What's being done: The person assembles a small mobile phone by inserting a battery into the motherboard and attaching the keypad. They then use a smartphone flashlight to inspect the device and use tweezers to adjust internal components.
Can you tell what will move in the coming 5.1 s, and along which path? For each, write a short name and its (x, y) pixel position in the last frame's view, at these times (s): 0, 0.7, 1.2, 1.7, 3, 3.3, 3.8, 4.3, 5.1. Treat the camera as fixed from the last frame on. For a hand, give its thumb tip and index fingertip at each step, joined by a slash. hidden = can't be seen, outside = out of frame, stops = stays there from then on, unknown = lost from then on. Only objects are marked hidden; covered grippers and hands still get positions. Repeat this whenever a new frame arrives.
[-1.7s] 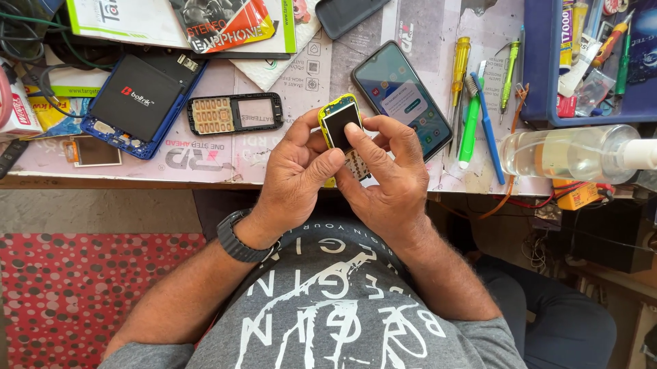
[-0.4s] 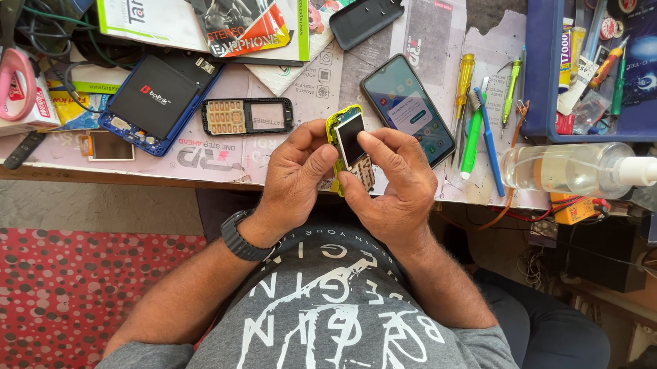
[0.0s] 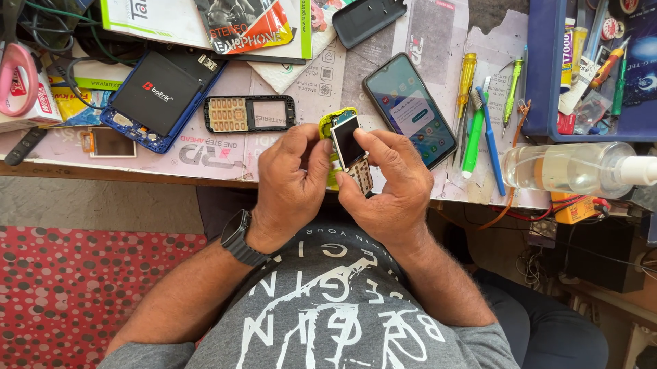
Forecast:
yellow phone housing: (332, 149) (266, 113) (269, 122) stops
phone motherboard with screen: (352, 155) (351, 155) (357, 176) (367, 189) (358, 197) (361, 196) (363, 187) (368, 187) (351, 188)
left hand: (329, 143)/(323, 135) (330, 145)/(318, 130) (339, 171)/(332, 151) (362, 200)/(353, 185) (345, 198)/(336, 188) (346, 195)/(337, 177) (352, 189)/(351, 164) (333, 182)/(341, 166) (333, 199)/(348, 152)
right hand: (344, 175)/(360, 132) (349, 185)/(362, 143) (349, 190)/(370, 154) (376, 199)/(363, 183) (369, 204)/(352, 190) (363, 204)/(353, 180) (360, 201)/(365, 169) (350, 196)/(370, 171) (335, 215)/(369, 166)

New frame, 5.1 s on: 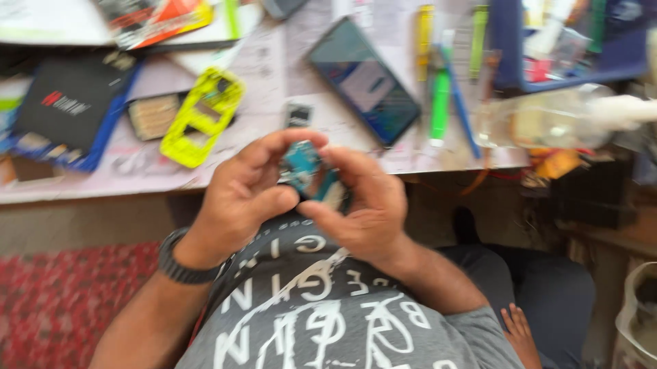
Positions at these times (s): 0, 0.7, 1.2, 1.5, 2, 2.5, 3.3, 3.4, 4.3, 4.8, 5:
phone motherboard with screen: (313, 176) (301, 177) (310, 188) (318, 189) (330, 199) (329, 220) (320, 233) (320, 233) (320, 238) stops
metal tweezers: hidden hidden hidden hidden (464, 100) (364, 245) (357, 254) (358, 253) (369, 254) stops
left hand: (291, 192)/(303, 137) (276, 181)/(296, 129) (283, 188)/(306, 135) (295, 187)/(317, 136) (302, 197)/(337, 149) (315, 224)/(339, 174) (312, 245)/(328, 192) (312, 245)/(328, 192) (313, 249)/(328, 199) stops
right hand: (303, 206)/(329, 149) (423, 84)/(430, 72) (428, 93)/(439, 64) (433, 99)/(447, 66) (471, 100)/(470, 78) (351, 240)/(366, 230) (344, 252)/(356, 241) (343, 252)/(357, 240) (335, 246)/(343, 237) stops

